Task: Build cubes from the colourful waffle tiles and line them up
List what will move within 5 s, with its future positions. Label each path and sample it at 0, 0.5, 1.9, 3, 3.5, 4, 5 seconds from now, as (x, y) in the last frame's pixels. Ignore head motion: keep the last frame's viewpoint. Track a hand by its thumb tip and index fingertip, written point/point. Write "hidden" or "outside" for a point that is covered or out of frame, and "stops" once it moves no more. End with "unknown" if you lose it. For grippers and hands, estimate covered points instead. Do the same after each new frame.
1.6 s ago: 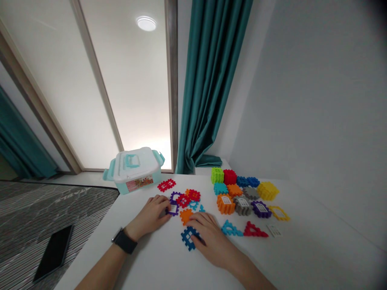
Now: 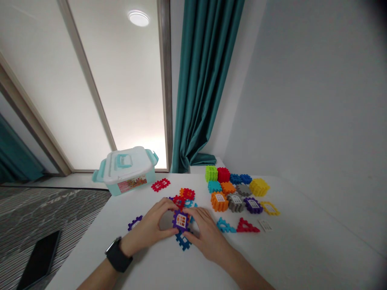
purple waffle tile with white window: (181, 220) (180, 220) (184, 212) (187, 214) (187, 215) (187, 216) (182, 214)
left hand: (178, 231)/(179, 213) (174, 229)/(181, 211) (181, 224)/(181, 206) (181, 222)/(180, 220) (181, 219)/(180, 227) (182, 222)/(180, 231) (179, 226)/(179, 211)
right hand: (187, 234)/(182, 216) (188, 233)/(181, 213) (193, 222)/(189, 215) (196, 215)/(193, 216) (192, 213)/(192, 214) (193, 212)/(192, 210) (193, 222)/(187, 220)

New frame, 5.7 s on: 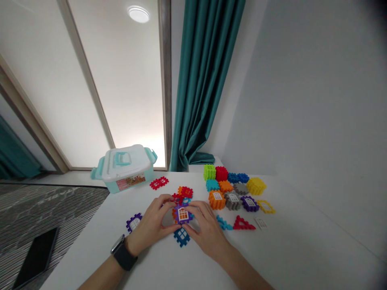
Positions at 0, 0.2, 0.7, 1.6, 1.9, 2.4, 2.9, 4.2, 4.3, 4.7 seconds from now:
purple waffle tile with white window: (183, 213) (184, 213) (191, 212) (258, 212) (251, 200) stops
left hand: (179, 225)/(179, 207) (180, 224)/(180, 206) (190, 225)/(186, 207) (220, 227)/(223, 222) (219, 225)/(222, 221) (219, 225)/(222, 221) (220, 225)/(222, 222) (208, 212)/(210, 213) (204, 210)/(205, 212) (175, 206)/(177, 209)
right hand: (187, 223)/(184, 210) (187, 221)/(185, 211) (198, 221)/(192, 213) (260, 221)/(256, 211) (257, 207)/(250, 199) (253, 208)/(247, 200) (254, 208)/(248, 200) (242, 220)/(232, 214) (238, 219)/(228, 214) (216, 217)/(208, 218)

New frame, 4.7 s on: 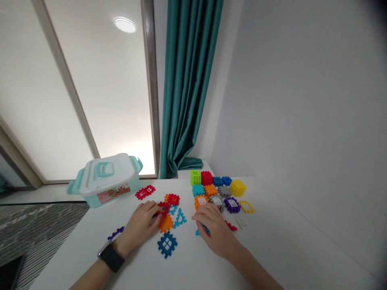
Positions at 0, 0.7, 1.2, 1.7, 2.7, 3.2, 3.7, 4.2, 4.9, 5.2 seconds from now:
solid orange waffle tile: (166, 223) (166, 223) (166, 224) (167, 224) (174, 224) (177, 225) (174, 222) (173, 220) (172, 223) (171, 233)
left hand: (160, 215)/(163, 217) (158, 230)/(161, 226) (158, 230)/(161, 232) (159, 227)/(161, 230) (167, 230)/(168, 228) (170, 237)/(172, 215) (170, 234)/(169, 215) (170, 233)/(169, 216) (167, 234)/(170, 214) (166, 241)/(173, 222)
right hand: (200, 223)/(192, 224) (176, 238)/(171, 243) (177, 234)/(172, 238) (179, 232)/(173, 236) (181, 224)/(178, 225) (184, 220)/(180, 215) (182, 225)/(178, 212) (179, 230)/(175, 211) (179, 234)/(172, 217) (182, 236)/(171, 222)

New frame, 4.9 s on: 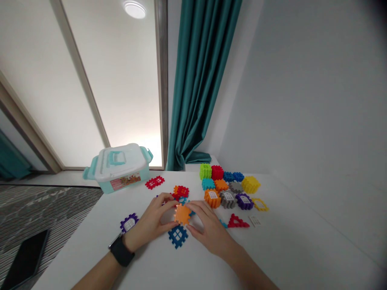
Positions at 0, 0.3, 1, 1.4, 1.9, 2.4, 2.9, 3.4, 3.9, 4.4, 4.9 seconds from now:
solid orange waffle tile: (183, 214) (182, 224) (185, 209) (182, 209) (183, 210) (184, 210) (188, 214) (188, 214) (184, 218) (186, 215) (190, 214)
left hand: (178, 224)/(181, 205) (176, 231)/(184, 213) (182, 225)/(181, 205) (178, 218)/(178, 202) (180, 222)/(180, 204) (181, 222)/(181, 205) (183, 218)/(180, 226) (185, 221)/(181, 226) (182, 225)/(182, 219) (183, 226)/(181, 208) (187, 225)/(185, 207)
right hand: (190, 225)/(183, 208) (192, 228)/(182, 214) (195, 218)/(191, 210) (195, 215)/(189, 206) (194, 217)/(186, 212) (194, 218)/(188, 215) (195, 210)/(196, 215) (196, 210)/(195, 214) (195, 220)/(189, 223) (190, 224)/(185, 210) (194, 222)/(191, 206)

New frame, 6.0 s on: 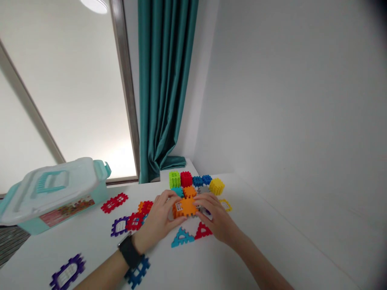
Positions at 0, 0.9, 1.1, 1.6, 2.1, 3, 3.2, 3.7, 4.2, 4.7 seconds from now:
solid orange waffle tile: (189, 207) (189, 190) stops
left hand: (184, 218)/(183, 203) (179, 192)/(181, 189) (178, 193)/(181, 189) (178, 193)/(180, 190) (179, 194)/(181, 191) (168, 198)/(169, 199) (156, 204)/(158, 205) (123, 227)/(126, 226) (122, 234)/(128, 228) (123, 233)/(128, 228)
right hand: (198, 211)/(193, 207) (196, 191)/(192, 189) (196, 192)/(192, 189) (196, 193)/(192, 190) (196, 193)/(193, 192) (183, 204)/(180, 205) (178, 210)/(173, 210) (151, 231)/(146, 232) (141, 263)/(133, 264) (143, 261)/(134, 261)

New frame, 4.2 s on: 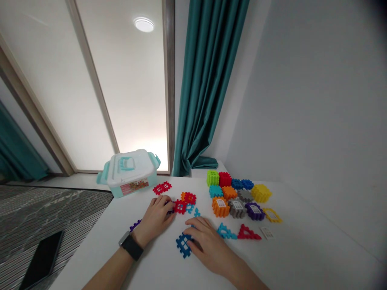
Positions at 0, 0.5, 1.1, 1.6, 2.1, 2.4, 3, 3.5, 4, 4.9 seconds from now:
red four-pane waffle tile: (180, 207) (181, 207) (181, 208) (188, 212) (190, 215) (191, 215) (190, 219) (187, 224) (190, 220) (188, 221)
left hand: (172, 214)/(176, 210) (172, 213)/(176, 210) (174, 214)/(176, 214) (179, 219)/(182, 218) (181, 221)/(183, 220) (181, 220)/(184, 221) (180, 217)/(183, 217) (180, 216)/(181, 221) (185, 231)/(186, 213) (182, 231)/(185, 214)
right hand: (190, 242)/(184, 239) (192, 241)/(184, 237) (193, 239)/(185, 236) (199, 226)/(193, 216) (198, 226)/(193, 214) (199, 227)/(195, 218) (199, 226)/(194, 219) (197, 233)/(186, 216) (197, 231)/(191, 213) (200, 230)/(190, 215)

